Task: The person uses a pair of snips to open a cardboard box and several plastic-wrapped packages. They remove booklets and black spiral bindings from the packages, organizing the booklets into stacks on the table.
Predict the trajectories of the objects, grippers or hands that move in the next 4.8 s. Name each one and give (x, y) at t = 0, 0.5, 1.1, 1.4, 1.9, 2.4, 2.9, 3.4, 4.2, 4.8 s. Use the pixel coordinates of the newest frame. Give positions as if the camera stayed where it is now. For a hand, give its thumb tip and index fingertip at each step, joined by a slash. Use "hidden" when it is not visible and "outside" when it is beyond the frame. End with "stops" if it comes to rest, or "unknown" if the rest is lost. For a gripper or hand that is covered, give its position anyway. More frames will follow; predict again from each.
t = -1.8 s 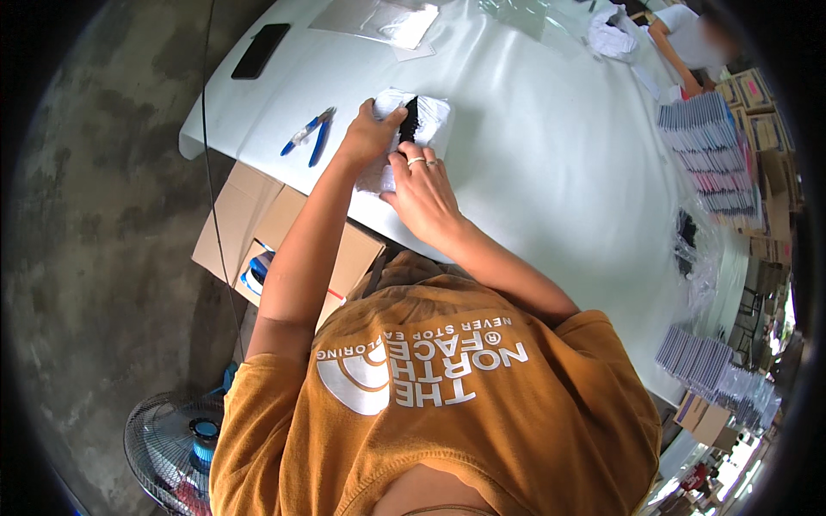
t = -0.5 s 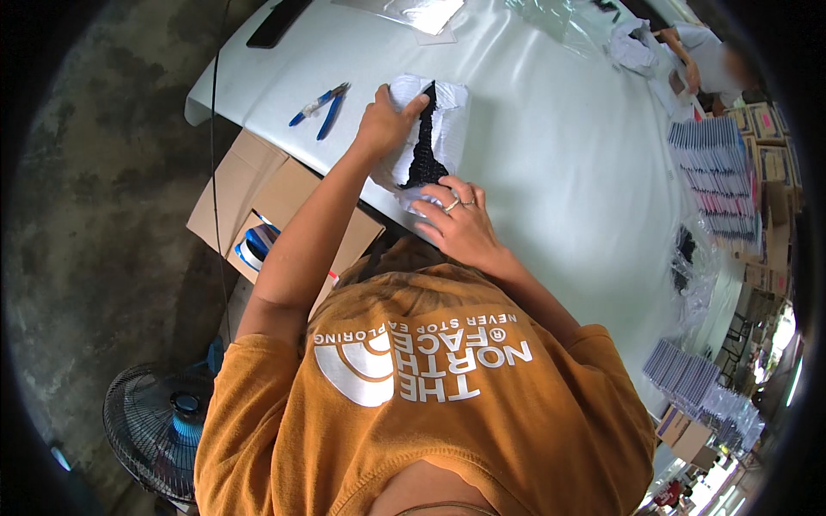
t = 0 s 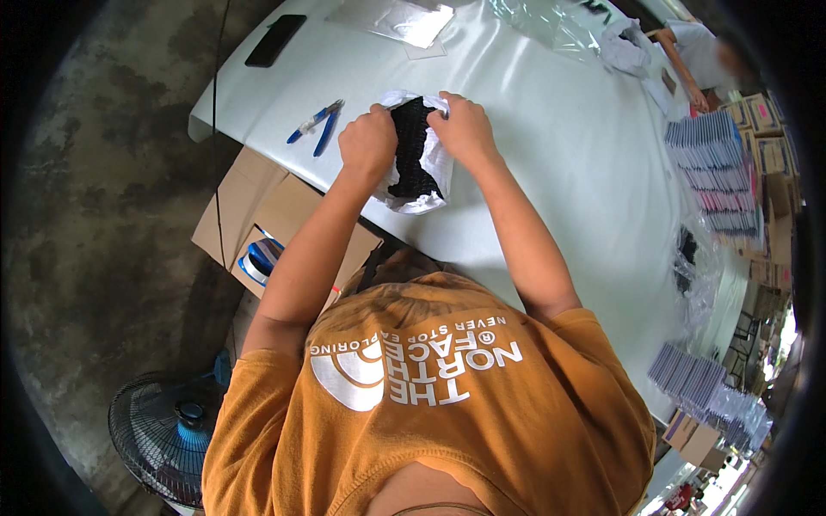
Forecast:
white paper wrapper: (426, 152) (429, 148) (436, 153) (448, 159) (422, 192) (423, 193) (423, 193) (423, 193) (436, 157) (467, 46)
bundle of black spiral bindings: (412, 148) (414, 144) (416, 145) (422, 147) (414, 149) (422, 147) (422, 147) (422, 147) (414, 146) (439, 75)
left hand: (385, 116)/(375, 121) (399, 96)/(386, 87) (383, 91)/(372, 94) (390, 94)/(380, 100) (400, 103)/(389, 82) (418, 131)/(409, 122) (410, 129)/(409, 125) (406, 130)/(409, 129) (385, 104)/(394, 123) (370, 5)/(422, 19)
right hand: (434, 115)/(443, 95) (445, 99)/(444, 100) (450, 128)/(450, 128) (470, 138)/(467, 125) (414, 107)/(424, 96) (432, 112)/(438, 92) (428, 121)/(447, 109) (429, 118)/(450, 121) (439, 132)/(432, 132) (446, 97)/(500, 52)

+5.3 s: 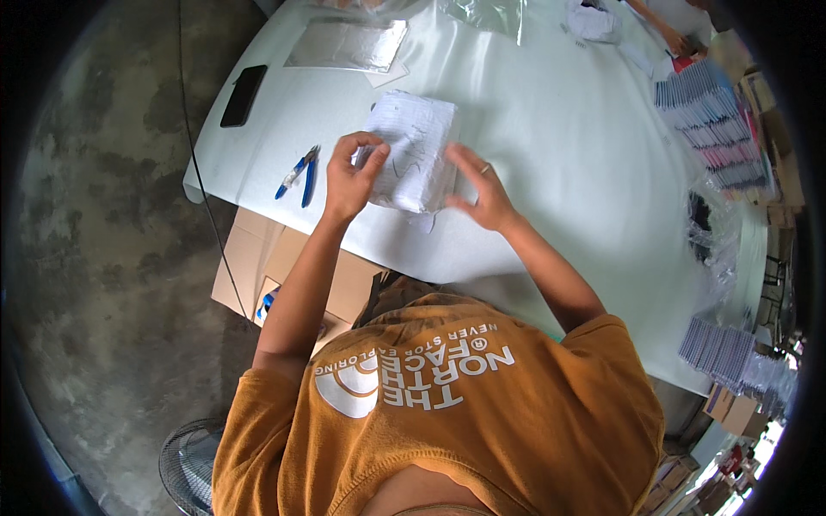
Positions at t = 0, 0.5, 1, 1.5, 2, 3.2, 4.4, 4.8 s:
clear plastic bag with black coils: (702, 230) (702, 230) (702, 230) (702, 230) (702, 230) (704, 212) outside (284, 13)
flat stack of clear plastic sleeves: (346, 45) (346, 45) (346, 45) (346, 45) (346, 45) (421, 47) (470, 78) (470, 78)
left hand: (382, 149)/(377, 147) (384, 197)/(388, 201) (381, 199)/(382, 212) (388, 208)/(361, 203) (419, 199)/(416, 193) (439, 82)/(434, 76) unknown
right hand: (445, 196)/(451, 148) (405, 117)/(408, 95) (420, 93)/(419, 91) (431, 97)/(432, 88) (561, 165)/(569, 158) (719, 216)/(716, 220) outside (500, 47)/(496, 37)

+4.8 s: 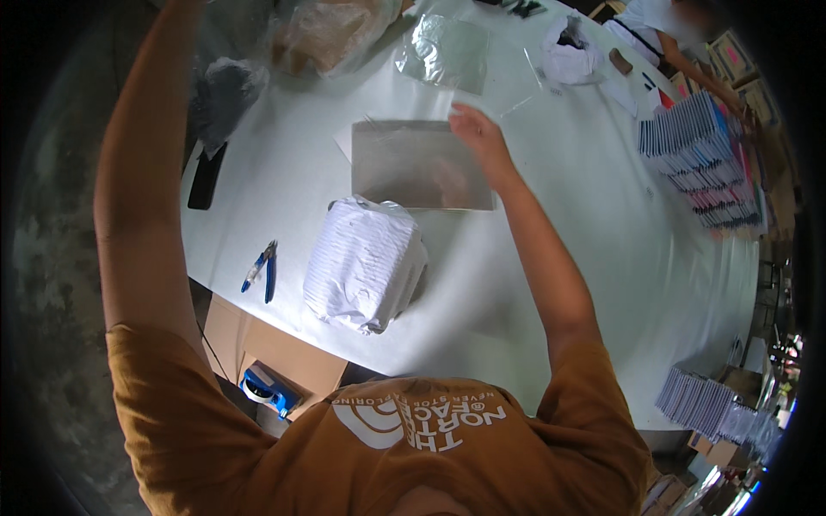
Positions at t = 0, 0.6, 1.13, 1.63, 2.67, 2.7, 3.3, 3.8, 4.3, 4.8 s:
clear plastic bag with black coils: (230, 93) (302, 100) stops
flat stack of clear plastic sleeves: (422, 164) (477, 178) (641, 283) (649, 309) (642, 318) stops
right hand: (453, 123)/(452, 106) (476, 236)/(491, 208) (610, 296)/(628, 297) (620, 322)/(636, 322) (390, 209)/(392, 204) (391, 210)/(392, 204) (349, 209)/(357, 183) (356, 199)/(361, 194) (375, 193)/(388, 187) (348, 254)/(343, 220)

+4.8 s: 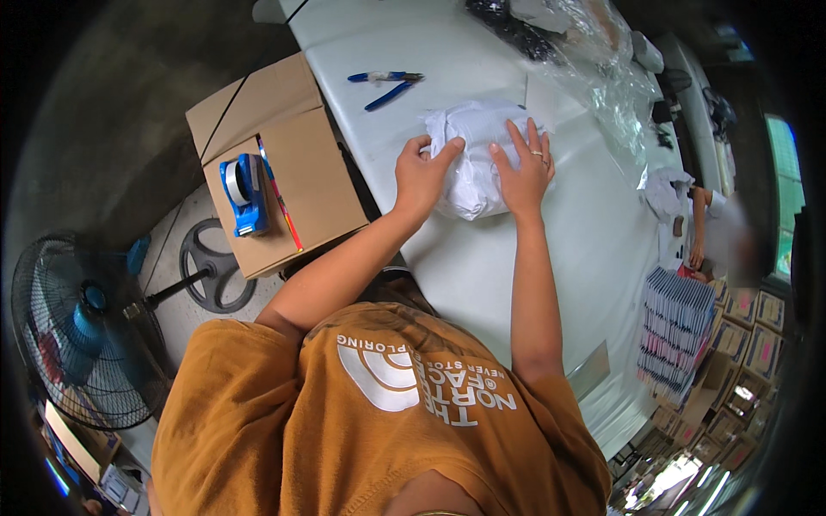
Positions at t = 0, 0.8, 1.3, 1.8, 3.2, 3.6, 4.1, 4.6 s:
white paper wrapper: (480, 157) (480, 158) (507, 138) (518, 116) (572, 145) (586, 159) (574, 150) (567, 147)
bundle of black spiral bindings: hidden (449, 146) (449, 146) (471, 140) (494, 136) (489, 145) (489, 145) (497, 139)
single black spiral binding: hidden hidden hidden hidden (505, 235) (513, 275) (536, 204) hidden
left hand: (452, 145)/(432, 142) (473, 204)/(449, 197) (503, 214)/(504, 185) (507, 194)/(512, 140) (501, 207)/(529, 153) (512, 267)/(539, 225) (498, 205)/(522, 190) (493, 196)/(519, 134)
right hand: (491, 148)/(508, 125) (494, 144)/(509, 123) (546, 153)/(538, 127) (544, 152)/(550, 139) (607, 170)/(616, 160) (553, 128)/(574, 92) (543, 126)/(541, 101) (526, 133)/(522, 129)

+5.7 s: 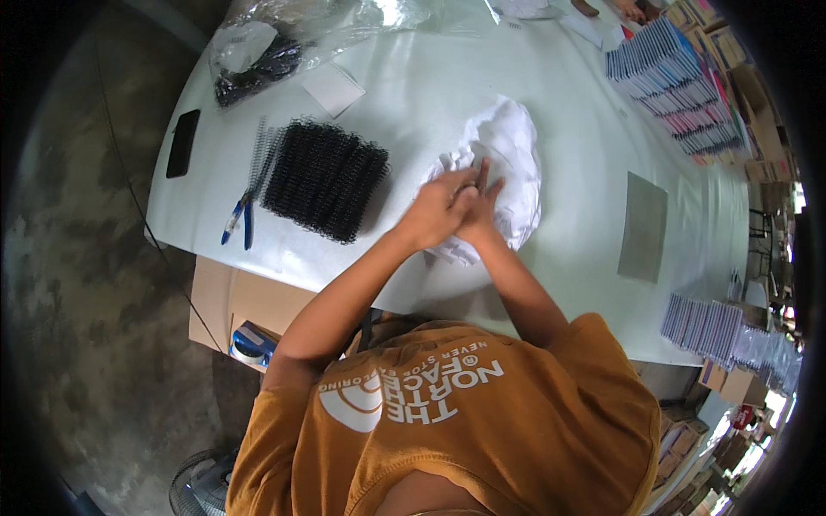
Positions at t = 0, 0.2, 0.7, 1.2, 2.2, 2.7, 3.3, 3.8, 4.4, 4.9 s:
white paper wrapper: (493, 174) (492, 178) (526, 179) (531, 180) (573, 176) (583, 194) stops
bundle of black spiral bindings: (325, 179) (325, 179) (325, 179) (325, 179) (325, 179) (325, 179) (313, 179) (297, 185) (293, 176) (293, 176)
blue-handled snips: (240, 218) (240, 218) (243, 219) (214, 239) (535, 216) (555, 235) stops
brown cardboard box: (252, 307) (252, 307) (252, 307) (252, 307) (252, 307) (252, 307) (252, 307) (252, 307) (252, 307) (246, 328)
left hand: (475, 195)/(472, 174) (479, 211)/(461, 182) (232, 215)/(206, 201) (217, 251)/(219, 250) (549, 249)/(564, 236) (265, 110)/(247, 112) (342, 202)/(344, 214) (361, 200)/(376, 191) (259, 333)/(265, 322) (285, 306)/(281, 292)
right hand: (437, 205)/(453, 172) (456, 224)/(480, 191) (499, 210)/(514, 186) (523, 237)/(531, 217) (559, 254)/(558, 238) (493, 243)/(497, 211) (255, 165)/(281, 148) (233, 198)/(234, 169) (377, 184)/(403, 162) (284, 316)/(269, 288)

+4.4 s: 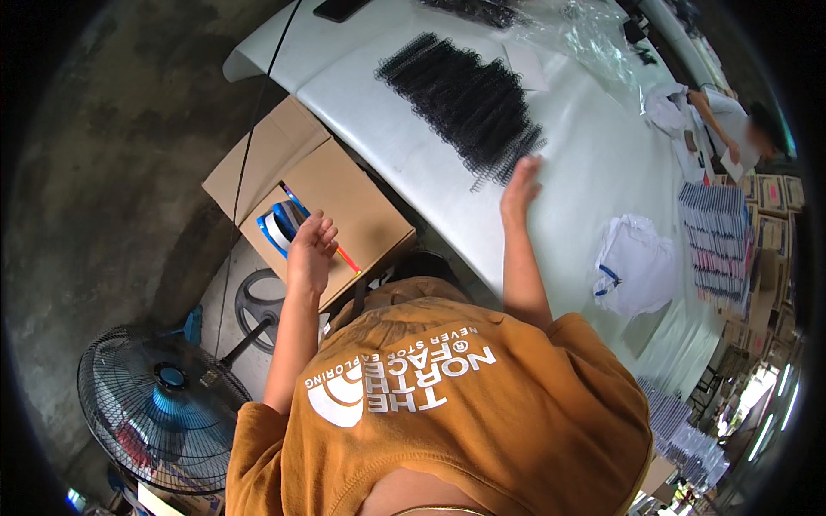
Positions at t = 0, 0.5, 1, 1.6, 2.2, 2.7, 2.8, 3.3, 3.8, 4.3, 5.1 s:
left hand: (315, 219)/(321, 212) (362, 207)/(355, 192) (338, 188)/(333, 166) (332, 205)/(333, 174) (371, 219)/(364, 205) (359, 211)/(348, 192) (363, 210)/(347, 194) (396, 243)/(359, 208) (390, 239)/(360, 206) (401, 239)/(358, 204) unknown
right hand: (525, 160)/(538, 158) (388, 213)/(390, 177) (337, 180)/(341, 170) (319, 147)/(334, 155) (321, 171)/(338, 163) (314, 162)/(329, 163) (314, 165)/(330, 164) (311, 170)/(329, 167) (309, 168)/(316, 171) (292, 172)/(300, 175) (292, 173)/(297, 175)

